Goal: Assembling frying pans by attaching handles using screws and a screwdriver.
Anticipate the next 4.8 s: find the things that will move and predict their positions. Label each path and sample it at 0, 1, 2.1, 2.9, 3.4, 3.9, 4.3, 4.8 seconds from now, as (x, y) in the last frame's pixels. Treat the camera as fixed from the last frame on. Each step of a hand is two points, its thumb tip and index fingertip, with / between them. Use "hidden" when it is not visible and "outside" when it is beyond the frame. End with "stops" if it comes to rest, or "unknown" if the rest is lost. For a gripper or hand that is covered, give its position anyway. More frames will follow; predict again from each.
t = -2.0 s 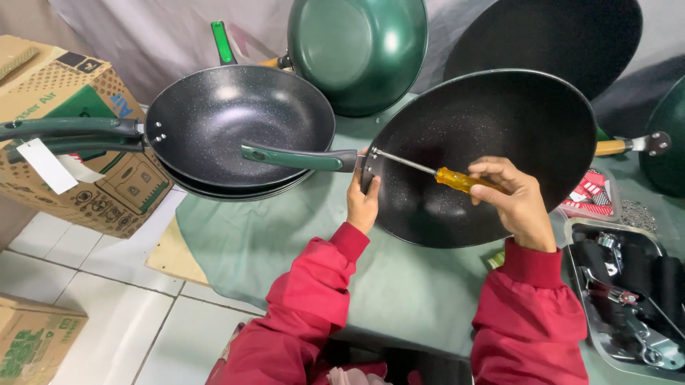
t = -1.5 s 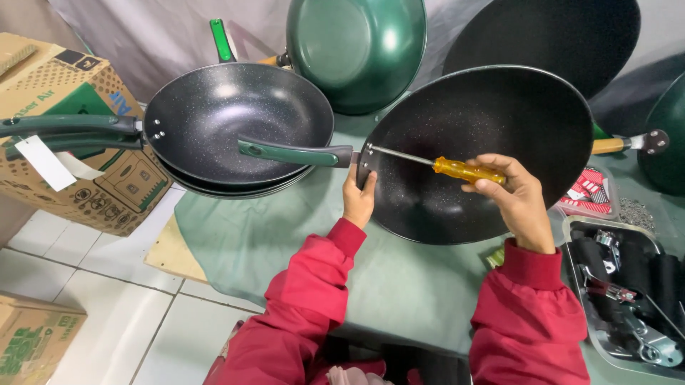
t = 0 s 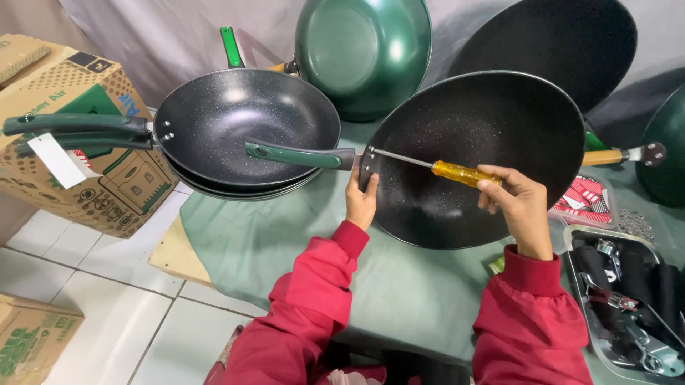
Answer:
right hand: (481, 182)/(482, 167) (481, 195)/(485, 161) (480, 189)/(484, 165) (488, 186)/(486, 165) (490, 178)/(482, 164) (491, 179)/(493, 157) stops

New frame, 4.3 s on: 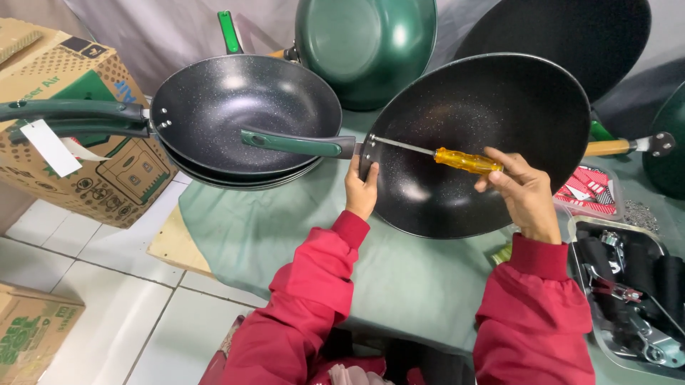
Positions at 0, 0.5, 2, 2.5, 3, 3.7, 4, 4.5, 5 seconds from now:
left hand: (375, 159)/(372, 160) (374, 160)/(369, 157) (375, 162)/(367, 151) (374, 161)/(363, 141) (375, 161)/(365, 143) (373, 159)/(369, 154) stops

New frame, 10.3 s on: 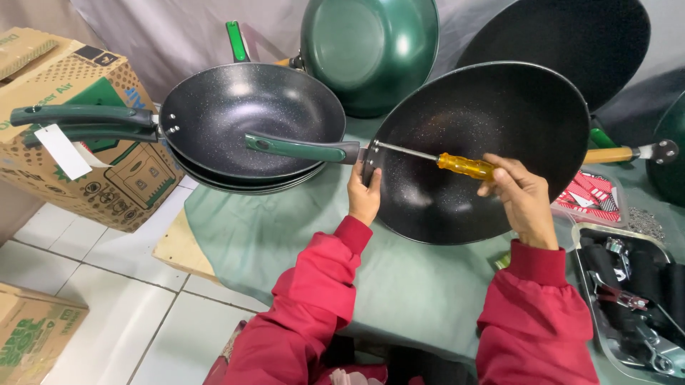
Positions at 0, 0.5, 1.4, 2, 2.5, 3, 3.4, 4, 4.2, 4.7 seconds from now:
right hand: (497, 171)/(491, 156) (497, 173)/(495, 153) (495, 173)/(494, 153) (499, 171)/(496, 154) (499, 170)/(497, 152) (497, 175)/(497, 153) (503, 170)/(499, 153) (503, 165)/(493, 155) (516, 163)/(505, 155) (506, 164)/(495, 156)

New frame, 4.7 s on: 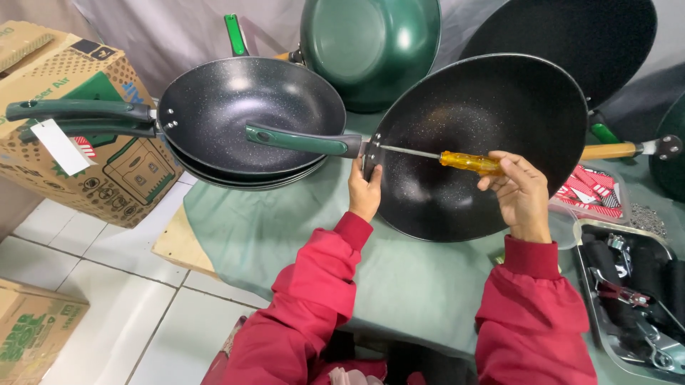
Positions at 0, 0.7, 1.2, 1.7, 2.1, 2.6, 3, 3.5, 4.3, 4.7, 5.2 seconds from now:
right hand: (507, 159)/(495, 152) (494, 179)/(486, 157) (491, 173)/(486, 159) (494, 173)/(493, 152) (495, 166)/(489, 154) (499, 163)/(492, 151) (502, 160)/(496, 149) (498, 162)/(493, 150) (505, 155)/(502, 141) (500, 163)/(501, 139) (504, 161)/(503, 139)

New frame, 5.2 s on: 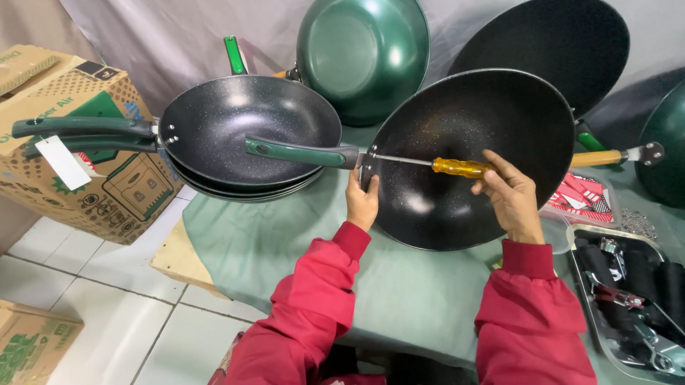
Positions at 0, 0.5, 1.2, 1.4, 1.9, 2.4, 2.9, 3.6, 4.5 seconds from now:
right hand: (489, 174)/(488, 153) (494, 172)/(490, 156) (490, 175)/(482, 162) (488, 188)/(481, 163) (489, 183)/(483, 165) (485, 182)/(480, 169) (487, 181)/(481, 169) (483, 188)/(482, 170) (486, 178)/(480, 170)

